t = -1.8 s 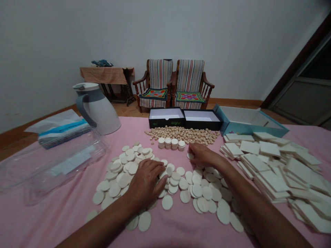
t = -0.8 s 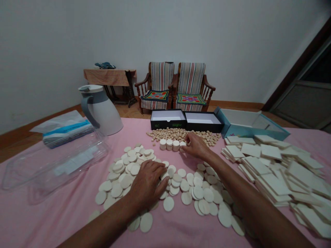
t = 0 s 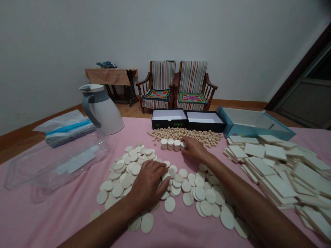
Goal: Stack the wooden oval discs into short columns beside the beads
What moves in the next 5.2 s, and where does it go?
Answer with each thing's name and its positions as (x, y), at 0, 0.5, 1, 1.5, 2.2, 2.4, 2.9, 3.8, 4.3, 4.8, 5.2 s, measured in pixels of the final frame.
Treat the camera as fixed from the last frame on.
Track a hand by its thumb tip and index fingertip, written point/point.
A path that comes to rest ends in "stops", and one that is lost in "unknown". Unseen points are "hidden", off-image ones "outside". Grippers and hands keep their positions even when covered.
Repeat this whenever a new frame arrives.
wooden oval disc: (183, 173) (183, 173) (185, 169) (186, 148) (184, 143) stops
wooden oval disc: hidden hidden hidden hidden (203, 167) (203, 167) (196, 152) (191, 149) stops
wooden oval disc: hidden hidden hidden hidden hidden hidden (207, 168) (207, 168) (207, 168) (206, 168) (199, 158)
right hand: (184, 149)/(182, 144) (188, 169)/(184, 167) (188, 168)/(184, 162) (187, 153)/(185, 149) (201, 153)/(196, 151) (209, 166)/(200, 165) (197, 155)/(196, 152) (202, 145)/(198, 144) (195, 153)/(192, 149) (211, 169)/(206, 167) (203, 156)/(198, 154)

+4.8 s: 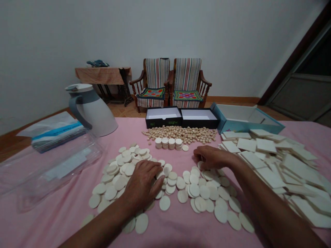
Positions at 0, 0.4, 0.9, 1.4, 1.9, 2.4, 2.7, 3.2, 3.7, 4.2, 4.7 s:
wooden oval disc: (200, 165) (194, 156) (188, 145) (185, 147) (185, 147) (185, 147) hidden hidden hidden hidden hidden
wooden oval disc: hidden hidden hidden hidden hidden (192, 146) (187, 145) stops
wooden oval disc: hidden hidden hidden hidden hidden (206, 166) (206, 166) (206, 166) (206, 166) (206, 166) (197, 159)
right hand: (205, 166)/(201, 164) (197, 154)/(193, 152) (189, 149)/(188, 146) (190, 151)/(187, 147) (208, 163)/(204, 160) (194, 149)/(193, 147) (188, 148)/(188, 146) (186, 148)/(187, 146) (191, 147)/(187, 145) (206, 160)/(203, 158) (200, 157)/(197, 158)

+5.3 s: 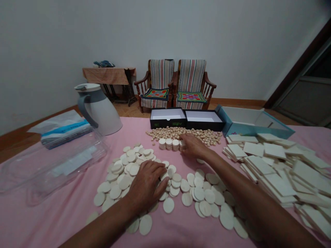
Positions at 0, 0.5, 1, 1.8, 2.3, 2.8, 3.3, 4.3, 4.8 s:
wooden oval disc: (183, 143) (182, 145) (190, 148) hidden hidden hidden hidden hidden hidden
wooden oval disc: (201, 161) (201, 161) (199, 159) (190, 147) (190, 147) (190, 147) (190, 147) hidden hidden
wooden oval disc: hidden hidden hidden hidden hidden (202, 159) (195, 146) (190, 146) (190, 146)
right hand: (183, 150)/(180, 141) (183, 150)/(182, 146) (204, 159)/(201, 157) (192, 148)/(195, 148) (219, 166)/(218, 165) (208, 163)/(204, 157) (197, 150)/(197, 147) (205, 170)/(200, 169) (213, 164)/(206, 157)

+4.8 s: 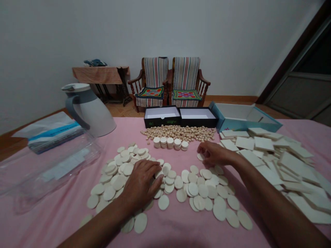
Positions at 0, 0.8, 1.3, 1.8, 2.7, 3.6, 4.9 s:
wooden oval disc: (201, 156) (185, 142) (185, 142) hidden hidden hidden hidden
wooden oval disc: (194, 169) (194, 169) (193, 168) (186, 141) (184, 143) (184, 142) hidden
wooden oval disc: hidden hidden hidden (185, 175) (185, 175) (187, 166) (184, 142)
right hand: (206, 160)/(200, 153) (192, 146)/(191, 146) (200, 173)/(191, 167) (189, 144)/(188, 140) (185, 148)/(183, 142) (193, 165)/(189, 164) (190, 147)/(189, 147)

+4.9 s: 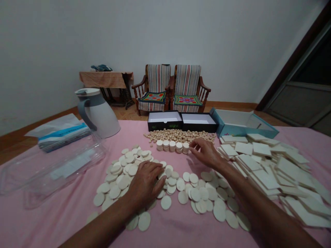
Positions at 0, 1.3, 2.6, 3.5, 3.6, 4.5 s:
right hand: (191, 149)/(191, 150) (179, 183)/(177, 177) (195, 172)/(190, 169) (194, 175)/(189, 175) stops

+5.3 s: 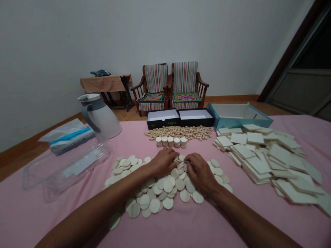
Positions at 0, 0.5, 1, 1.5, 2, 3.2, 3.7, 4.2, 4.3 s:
wooden oval disc: hidden hidden (174, 163) (165, 157) (154, 148) (151, 146) (154, 145) (153, 146) hidden
left hand: (179, 164)/(181, 156) (174, 164)/(181, 159) (170, 162)/(177, 160) (163, 158)/(168, 154) (155, 150)/(157, 144) (150, 150)/(154, 144) (153, 147)/(154, 142) (161, 167)/(165, 159) (158, 160)/(161, 153)

